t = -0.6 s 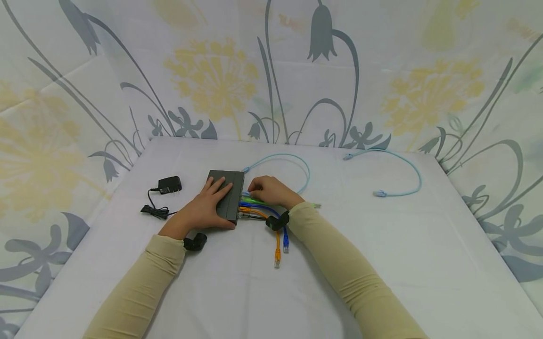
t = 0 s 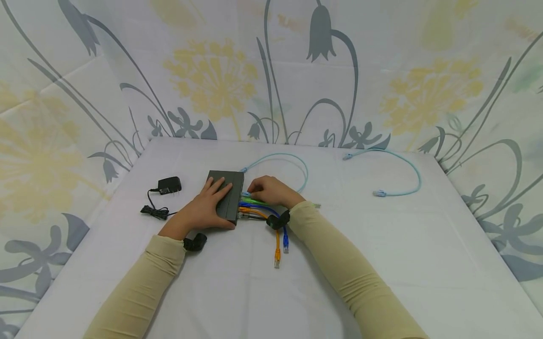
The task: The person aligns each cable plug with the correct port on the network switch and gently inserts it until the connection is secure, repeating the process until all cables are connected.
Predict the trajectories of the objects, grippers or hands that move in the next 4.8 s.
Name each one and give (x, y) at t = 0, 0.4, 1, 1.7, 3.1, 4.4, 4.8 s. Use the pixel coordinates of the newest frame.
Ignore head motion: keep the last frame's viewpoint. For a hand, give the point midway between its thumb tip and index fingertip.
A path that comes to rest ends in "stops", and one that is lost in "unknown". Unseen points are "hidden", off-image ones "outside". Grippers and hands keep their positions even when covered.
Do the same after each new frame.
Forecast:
right hand: (252, 194) (252, 194) (251, 194) (250, 194) (273, 194) (297, 190) (308, 185)

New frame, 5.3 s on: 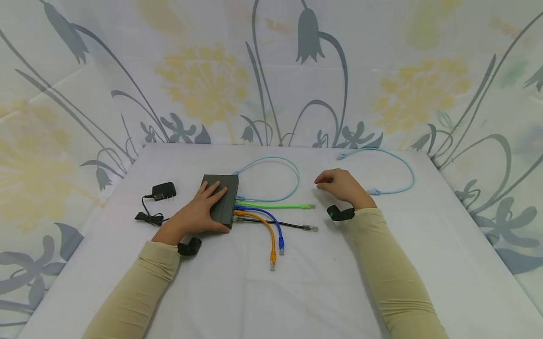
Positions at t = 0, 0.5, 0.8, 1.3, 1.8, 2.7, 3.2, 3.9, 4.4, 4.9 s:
light blue ethernet cable: (406, 163) (406, 163) (406, 163) (406, 163) (406, 163) (406, 163) (406, 163) (403, 164) (397, 164) (394, 168)
right hand: (318, 185) (335, 183) (344, 183) (360, 183) (371, 186) (377, 191) (376, 192) (368, 189) (359, 187) (350, 186)

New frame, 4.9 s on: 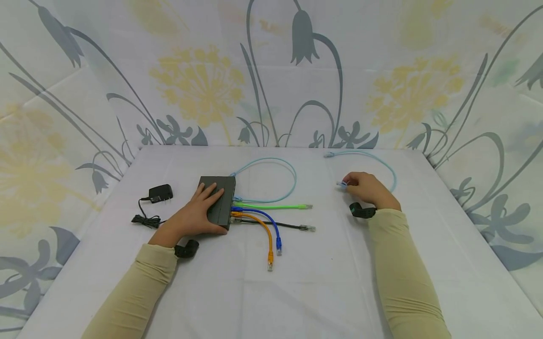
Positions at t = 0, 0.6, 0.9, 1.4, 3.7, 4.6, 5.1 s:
light blue ethernet cable: (389, 167) (383, 167) (377, 167) (370, 168) (345, 165) (341, 166) (334, 168)
right hand: (347, 185) (337, 183) (331, 182) (323, 180) (298, 190) (291, 188) (284, 187)

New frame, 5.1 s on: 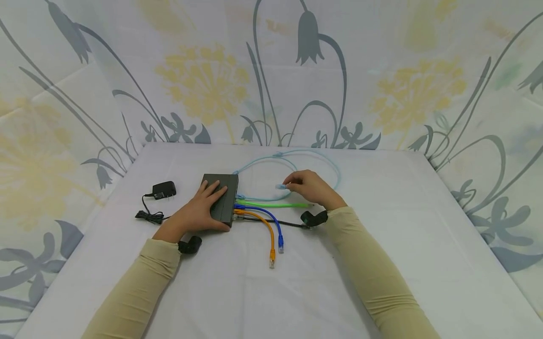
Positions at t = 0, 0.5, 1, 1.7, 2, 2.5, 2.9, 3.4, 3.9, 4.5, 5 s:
light blue ethernet cable: (337, 168) (330, 166) (325, 166) (318, 166) (313, 166) (309, 166) (305, 166) (304, 166) stops
right hand: (287, 186) (279, 187) (272, 187) (264, 187) (261, 187) (257, 187) (253, 188) (250, 189) stops

